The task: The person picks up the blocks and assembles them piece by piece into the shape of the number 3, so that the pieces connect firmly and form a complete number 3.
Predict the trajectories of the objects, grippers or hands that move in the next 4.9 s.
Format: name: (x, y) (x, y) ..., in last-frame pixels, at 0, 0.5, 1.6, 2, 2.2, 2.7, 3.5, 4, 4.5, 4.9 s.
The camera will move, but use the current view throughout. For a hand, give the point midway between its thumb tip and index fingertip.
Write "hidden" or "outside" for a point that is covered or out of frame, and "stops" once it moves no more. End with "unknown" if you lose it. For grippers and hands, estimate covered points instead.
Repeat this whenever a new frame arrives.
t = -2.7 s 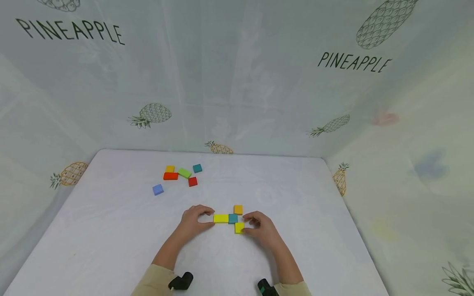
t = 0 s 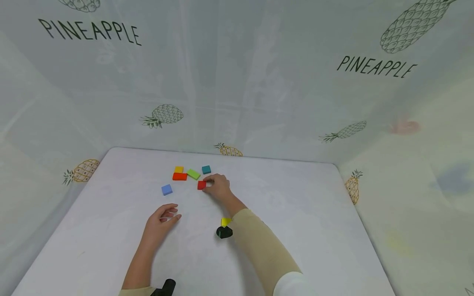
red square block: (201, 185) (207, 189) (229, 208) (239, 218) (242, 222) (247, 232) (250, 246) (247, 248) stops
left hand: (177, 212) (186, 214) (216, 224) (224, 231) (225, 233) (226, 235) (223, 231) (221, 226) stops
right hand: (202, 186) (207, 190) (229, 211) (238, 220) (240, 224) (246, 235) (250, 251) (247, 254) stops

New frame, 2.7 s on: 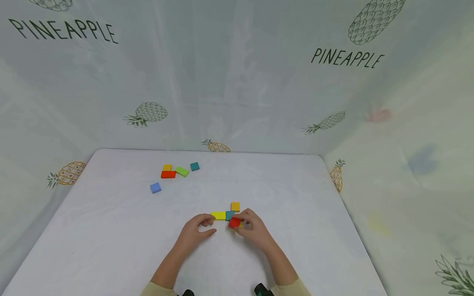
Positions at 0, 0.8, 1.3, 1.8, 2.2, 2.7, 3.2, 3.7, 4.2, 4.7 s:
red square block: (235, 223) (238, 236) (236, 239) (235, 240) (235, 239) stops
left hand: (215, 228) (212, 224) (210, 220) (210, 219) (210, 220) (210, 220) (210, 219) (211, 219) (199, 209) (175, 192)
right hand: (234, 226) (239, 241) (236, 245) stops

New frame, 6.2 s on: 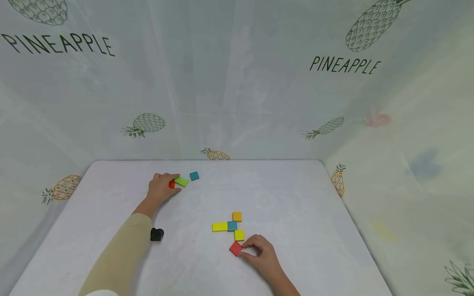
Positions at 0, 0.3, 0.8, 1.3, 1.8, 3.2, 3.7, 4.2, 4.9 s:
light green rectangular block: (181, 182) (181, 182) (183, 184) (189, 191) (199, 201) (217, 235) (220, 245) (220, 251) (220, 253)
left hand: (177, 184) (178, 185) (178, 186) (184, 193) (196, 205) (214, 241) (217, 251) (217, 256) (214, 258)

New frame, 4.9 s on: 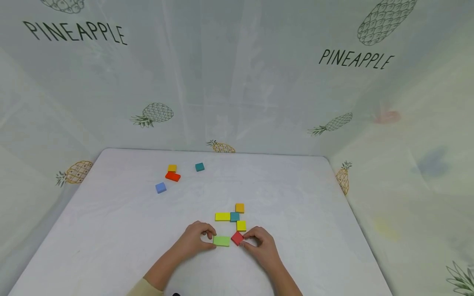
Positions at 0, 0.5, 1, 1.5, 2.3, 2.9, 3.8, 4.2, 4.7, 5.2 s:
left hand: (216, 246) (216, 246) (217, 247) (217, 247) (217, 247) (202, 229) (161, 195) stops

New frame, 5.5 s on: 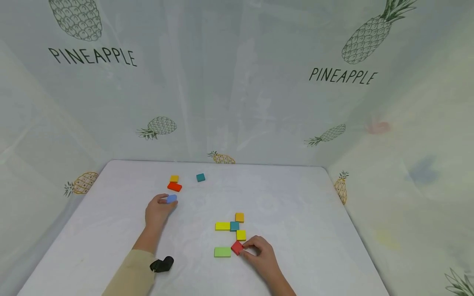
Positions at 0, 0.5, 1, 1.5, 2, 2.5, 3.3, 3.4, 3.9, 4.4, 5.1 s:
light blue square block: (171, 199) (188, 206) (202, 217) (207, 233) (208, 243) (207, 248) (208, 250) stops
left hand: (170, 202) (188, 208) (202, 220) (208, 237) (209, 248) (209, 254) (209, 257) stops

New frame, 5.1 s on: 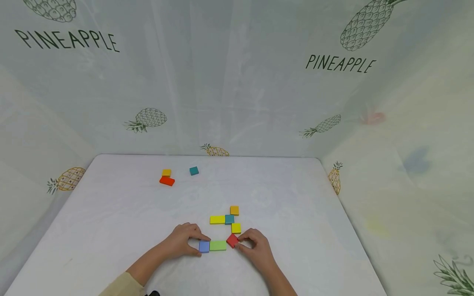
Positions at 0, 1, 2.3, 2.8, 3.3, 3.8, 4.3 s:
left hand: (207, 253) (203, 238) (183, 192) (182, 193) stops
right hand: (237, 245) (237, 230) (195, 181) (190, 177) (192, 177) (191, 174) (194, 178)

